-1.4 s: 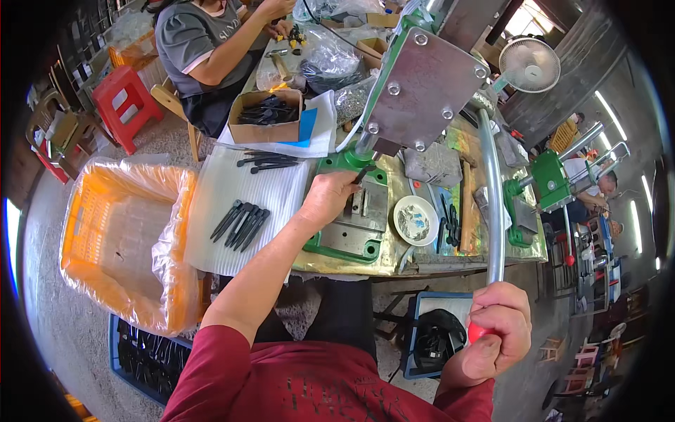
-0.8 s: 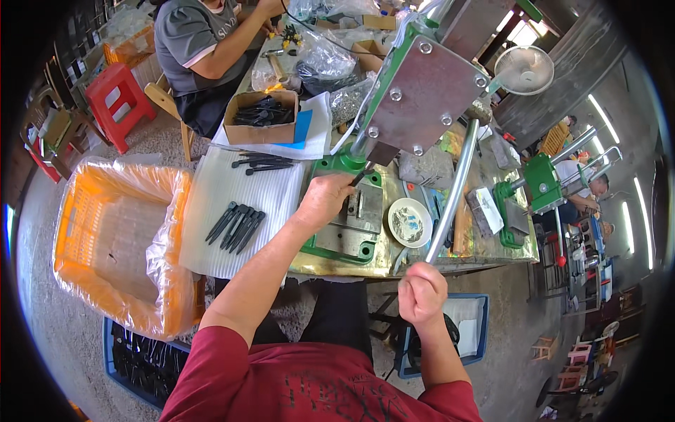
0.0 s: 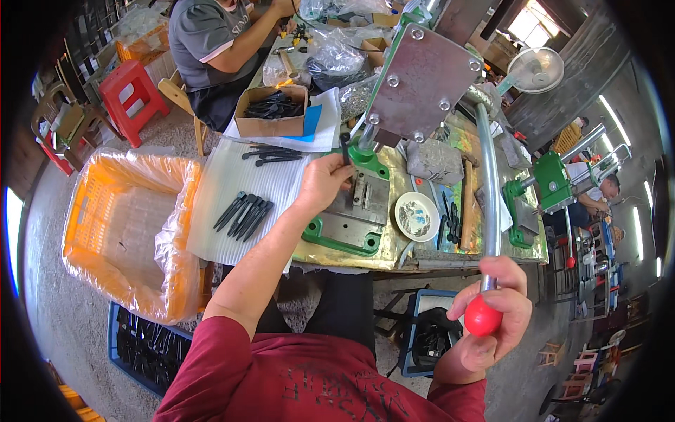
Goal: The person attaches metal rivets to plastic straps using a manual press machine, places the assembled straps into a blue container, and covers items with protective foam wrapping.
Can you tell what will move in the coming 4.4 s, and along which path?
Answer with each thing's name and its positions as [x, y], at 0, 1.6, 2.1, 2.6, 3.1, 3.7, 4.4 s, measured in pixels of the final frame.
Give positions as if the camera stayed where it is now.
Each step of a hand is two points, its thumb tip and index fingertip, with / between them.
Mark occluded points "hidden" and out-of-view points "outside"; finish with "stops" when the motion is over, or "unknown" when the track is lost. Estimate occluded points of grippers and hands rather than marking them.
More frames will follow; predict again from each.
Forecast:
black plastic strap: [346, 156] [238, 203] hidden hidden hidden hidden hidden
black plastic strap: [278, 159] [278, 159] [278, 159] [279, 164] [300, 243] [332, 276] [314, 253]
left hand: [354, 167]/[353, 168] [238, 216]/[231, 213] [246, 186]/[242, 181] [264, 167]/[267, 160] [283, 244]/[283, 237] [335, 287]/[342, 269] [326, 266]/[331, 262]
right hand: [486, 349]/[490, 286] [396, 281]/[386, 274] [389, 279]/[378, 274] [378, 280]/[369, 277] [354, 276]/[356, 263] [361, 279]/[355, 281] [409, 256]/[405, 257]

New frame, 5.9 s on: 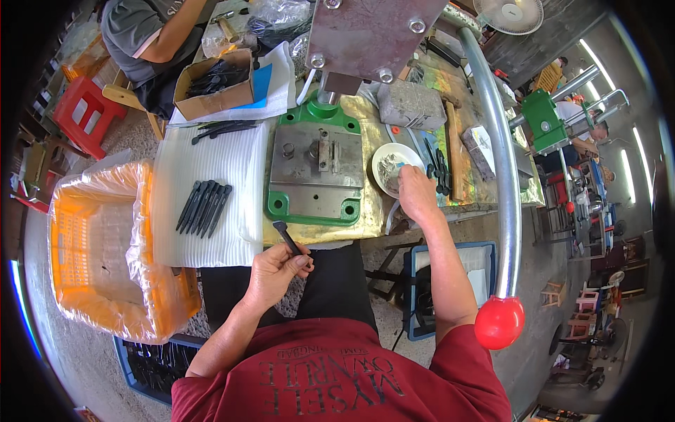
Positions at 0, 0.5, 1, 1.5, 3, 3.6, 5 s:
black plastic strap: [291, 243] [292, 244] [293, 244] [295, 238] [315, 248] [269, 225] [277, 217]
left hand: [304, 257]/[306, 251] [305, 256]/[309, 253] [307, 256]/[309, 253] [309, 253]/[311, 247] [314, 256]/[310, 252] [289, 236]/[293, 225] [300, 227]/[302, 222]
right hand: [406, 182]/[405, 178] [403, 178]/[404, 175] [401, 179]/[399, 174] [398, 183]/[396, 186] [326, 255]/[327, 263] [319, 248]/[317, 252] [322, 229]/[320, 236]

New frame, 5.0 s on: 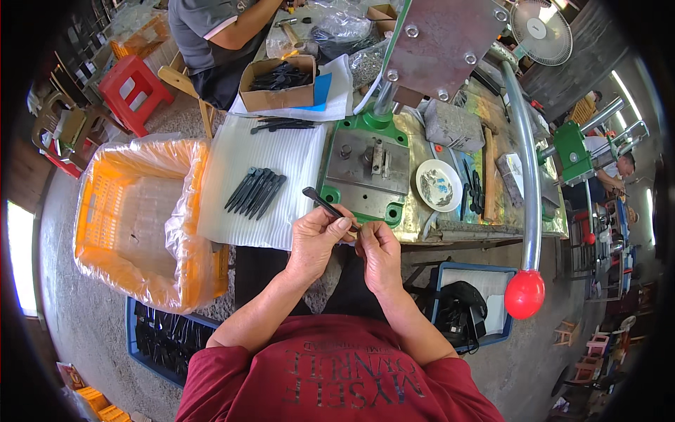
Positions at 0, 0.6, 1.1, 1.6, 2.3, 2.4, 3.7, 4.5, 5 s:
metal press lever with red ball knob: [532, 183] [532, 183] [532, 183] [532, 183] [532, 183] [532, 183] [536, 170] [486, 157] [524, 168]
black plastic strap: [329, 208] [345, 143] [361, 131] [363, 131] [373, 143] [373, 140] [383, 137] [382, 138] [380, 133]
left hand: [348, 220]/[351, 215] [359, 155]/[361, 153] [369, 142]/[369, 139] [368, 142]/[370, 139] [375, 149]/[371, 143] [375, 149]/[371, 143] [380, 149]/[377, 141] stops
right hand: [367, 225]/[364, 232] [383, 233]/[374, 240] [392, 244]/[384, 250] [394, 246]/[386, 252] [444, 236]/[437, 236] [458, 237]/[451, 234] [558, 276]/[534, 280] [434, 242]/[444, 245] [528, 330]/[516, 251]

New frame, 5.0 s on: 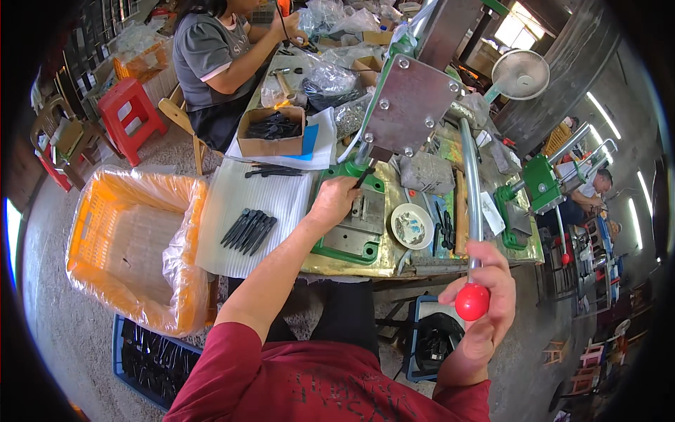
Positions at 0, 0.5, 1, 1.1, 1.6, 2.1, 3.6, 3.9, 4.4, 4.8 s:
black plastic strap: [360, 181] [326, 178] [311, 189] [309, 191] [252, 203] [237, 225] hidden hidden hidden hidden
small bunch of black plastic straps: [274, 171] [274, 171] [274, 171] [274, 171] [274, 171] [274, 171] [285, 175] [286, 175] [288, 173] [289, 170]
left hand: [359, 191]/[355, 186] [340, 187]/[342, 186] [326, 198]/[327, 197] [323, 199]/[325, 199] [253, 221]/[247, 218] [259, 244]/[251, 236] [268, 183]/[266, 170] [267, 182]/[266, 170] [263, 178]/[269, 170] [265, 169]/[271, 162]
right hand: [482, 327]/[470, 271] [430, 293]/[420, 287] [381, 300]/[373, 298] [380, 301]/[371, 298] [376, 299]/[367, 298] [372, 300]/[364, 299] unknown

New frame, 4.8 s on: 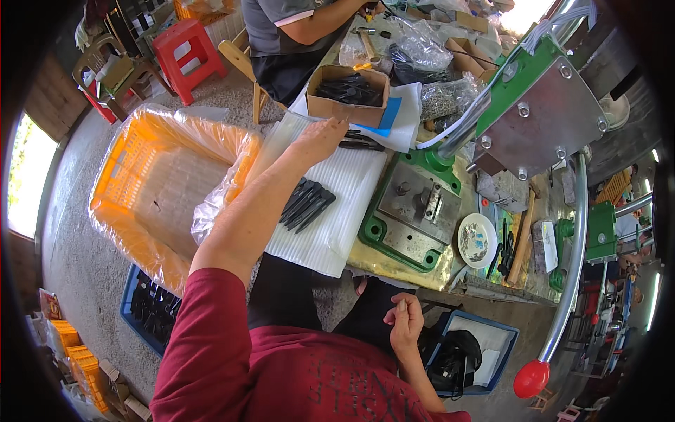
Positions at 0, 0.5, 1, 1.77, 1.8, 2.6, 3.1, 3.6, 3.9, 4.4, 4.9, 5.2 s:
black plastic strap: hidden hidden hidden hidden hidden [323, 149] [367, 226] [379, 272] [384, 267] [386, 277] [374, 267] [372, 267]
small bunch of black plastic straps: [359, 141] [358, 141] [359, 143] [341, 156] [339, 161] [332, 163] stops
left hand: [331, 134]/[339, 128] [346, 150]/[341, 134] [348, 151]/[345, 138] [328, 158]/[327, 144] [326, 163]/[326, 148] [320, 158]/[324, 148] [357, 232]/[367, 218] [373, 291]/[394, 256] [381, 285]/[393, 263] [393, 289]/[397, 285] [381, 280]/[384, 277] [378, 281]/[382, 277]

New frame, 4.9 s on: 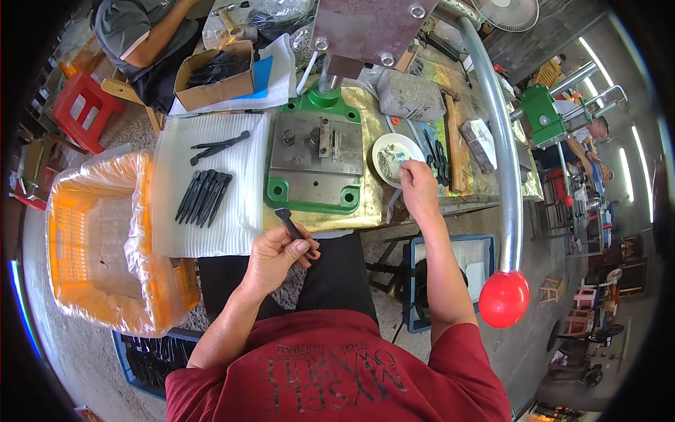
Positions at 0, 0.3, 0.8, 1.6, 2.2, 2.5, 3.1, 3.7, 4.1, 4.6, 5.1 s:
black plastic strap: [293, 230] [292, 230] [294, 231] [297, 232] [299, 219] [298, 203] [289, 208] [293, 211] [292, 212] [276, 188] [298, 115]
left hand: [305, 240]/[309, 235] [304, 242]/[307, 237] [305, 243]/[308, 232] [308, 246]/[311, 235] [312, 230]/[317, 222] [313, 213]/[319, 205] [299, 215]/[307, 208] [307, 221]/[312, 214] [307, 219]/[314, 216] [294, 192]/[300, 191] [309, 125]/[310, 122]
right hand: [403, 169]/[405, 168] [399, 167]/[402, 165] [412, 162]/[414, 161] [413, 159]/[415, 157] [397, 173]/[405, 167] [360, 213]/[372, 204] unknown

